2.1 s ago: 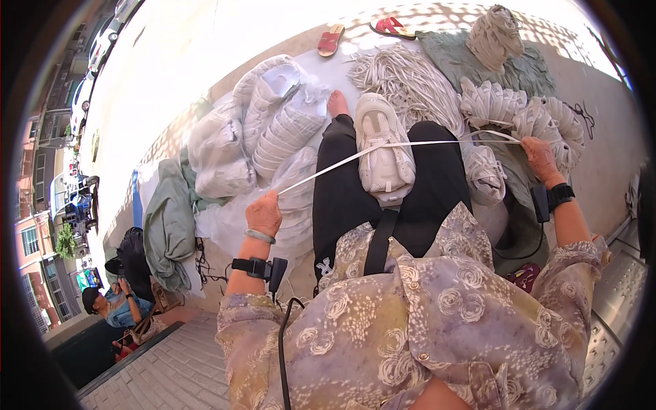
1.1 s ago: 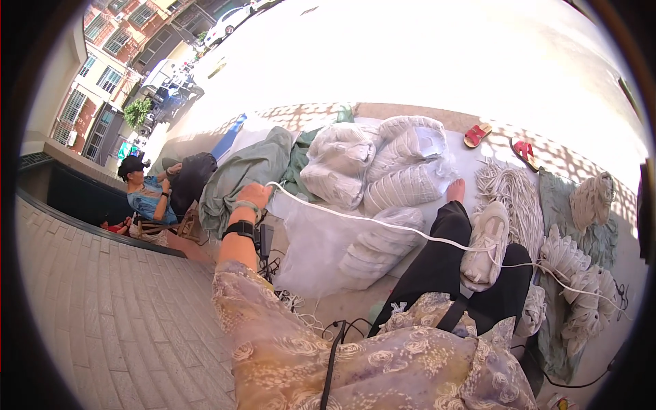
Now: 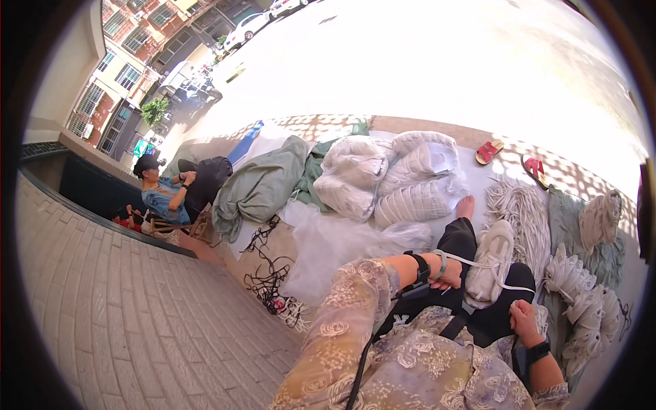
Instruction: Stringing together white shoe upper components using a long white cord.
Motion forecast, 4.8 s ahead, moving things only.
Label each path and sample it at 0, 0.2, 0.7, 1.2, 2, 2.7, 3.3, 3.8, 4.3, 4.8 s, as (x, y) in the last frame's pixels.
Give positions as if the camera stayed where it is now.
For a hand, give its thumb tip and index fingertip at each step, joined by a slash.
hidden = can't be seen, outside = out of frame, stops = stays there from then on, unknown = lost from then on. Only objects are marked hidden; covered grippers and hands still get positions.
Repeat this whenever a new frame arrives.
left hand: (454, 286)/(441, 289) (455, 287)/(441, 289) (455, 286)/(442, 289) (454, 286)/(442, 289) (456, 286)/(444, 290) (437, 214)/(441, 230) (483, 261)/(479, 272) (482, 260)/(480, 262) stops
right hand: (513, 305)/(512, 314) (512, 304)/(512, 313) (514, 303)/(512, 313) (514, 302)/(513, 313) (515, 302)/(514, 313) (516, 272)/(515, 272) (518, 261)/(516, 262) (512, 266)/(509, 271) (513, 266)/(510, 272) (502, 267)/(504, 270)

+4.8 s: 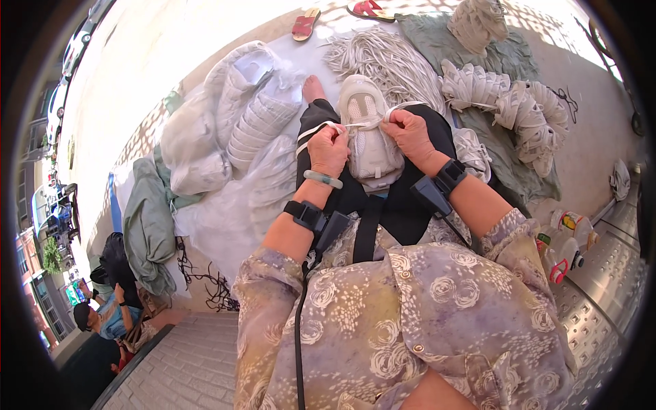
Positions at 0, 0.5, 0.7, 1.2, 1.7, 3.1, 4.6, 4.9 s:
left hand: (347, 131)/(347, 133) (349, 125)/(345, 127) (351, 132)/(339, 137) (358, 146)/(348, 133) (355, 143)/(354, 137) (357, 126)/(357, 118) (341, 162)/(343, 159) (340, 166)/(335, 165)
right hand: (381, 126)/(387, 127) (385, 131)/(394, 131) (386, 133)/(390, 133) (362, 140)/(361, 136) (360, 138)/(363, 136) (403, 143)/(404, 133) (383, 148)/(385, 137) (381, 138)/(384, 134)

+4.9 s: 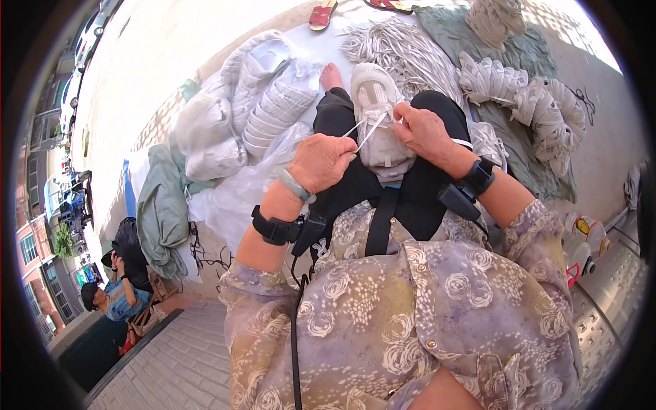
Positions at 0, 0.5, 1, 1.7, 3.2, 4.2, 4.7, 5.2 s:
long white shoelace: (378, 122) (376, 122) (378, 115) (384, 125) (390, 119) (397, 113) (370, 126) (383, 121)
left hand: (355, 152)/(349, 150) (368, 137)/(360, 153) (346, 122)/(343, 126) (365, 129)/(358, 123) (380, 127)/(382, 116) (393, 117)/(388, 116) (231, 239)/(226, 236) (331, 140)/(328, 133)
right hand: (397, 126)/(400, 122) (393, 130)/(392, 127) (402, 133)/(408, 133) (503, 186)/(504, 182) (405, 123)/(407, 104) (404, 123)/(400, 109) (405, 130)/(401, 94) (411, 108)/(409, 89)

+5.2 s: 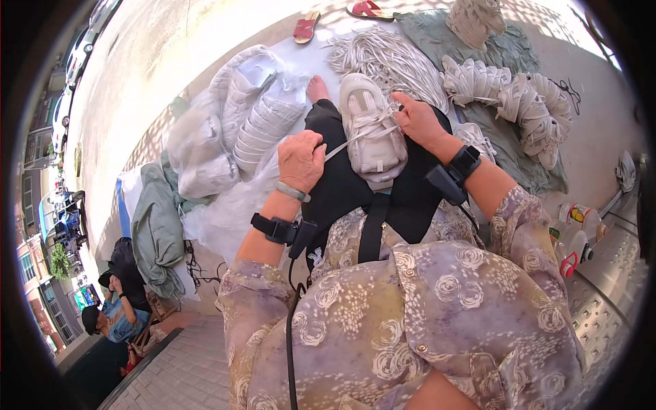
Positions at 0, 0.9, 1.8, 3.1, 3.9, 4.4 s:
left hand: (320, 152)/(316, 144) (357, 140)/(360, 124) (335, 201)/(334, 204) (252, 194)/(251, 196) (188, 226)/(192, 233) (350, 137)/(350, 144)
right hand: (397, 115)/(393, 96) (389, 130)/(386, 126) (375, 119)/(380, 123) (461, 135)/(461, 129) (559, 139)/(557, 146) (388, 124)/(391, 134)

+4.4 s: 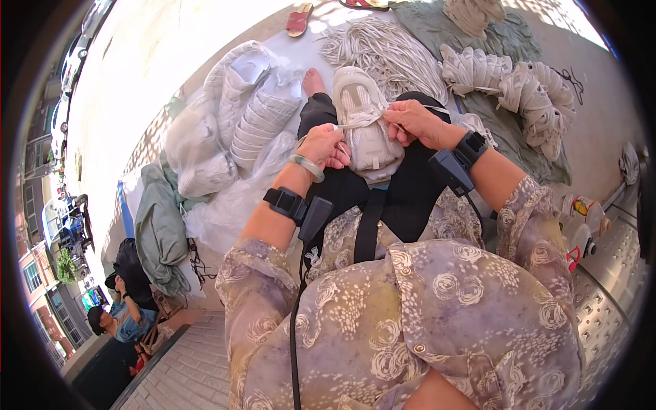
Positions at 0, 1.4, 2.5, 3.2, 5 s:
left hand: (345, 132)/(345, 139) (338, 126)/(336, 129) (338, 125)/(337, 122) (358, 137)/(339, 128) (332, 122)/(330, 111)
right hand: (383, 118)/(386, 128) (393, 115)/(396, 117) (394, 125)/(395, 123) (379, 131)/(380, 128) (453, 145)/(453, 138)

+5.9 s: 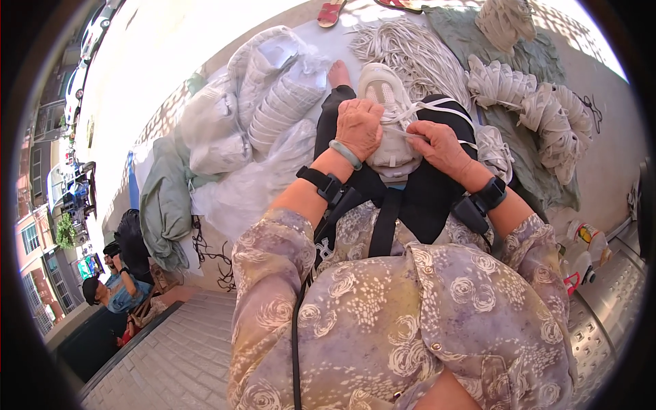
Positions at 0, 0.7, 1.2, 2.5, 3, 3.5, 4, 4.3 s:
long white shoelace: (399, 117) (391, 125) (397, 123) (405, 114) (385, 124) (389, 123) (396, 121) (394, 124)
left hand: (378, 124)/(381, 112) (352, 123)/(355, 116) (376, 129)/(372, 118) (397, 119)/(392, 115) (250, 203)/(249, 201) (299, 157)/(294, 157) (375, 140)/(366, 141) (354, 176)/(346, 179)
right hand: (413, 141)/(411, 134) (490, 154)/(488, 161) (431, 149)/(437, 123) (408, 124)/(401, 115) (409, 137)/(416, 103) (408, 114)/(412, 104) (415, 114)/(411, 109) (413, 121)/(408, 114)

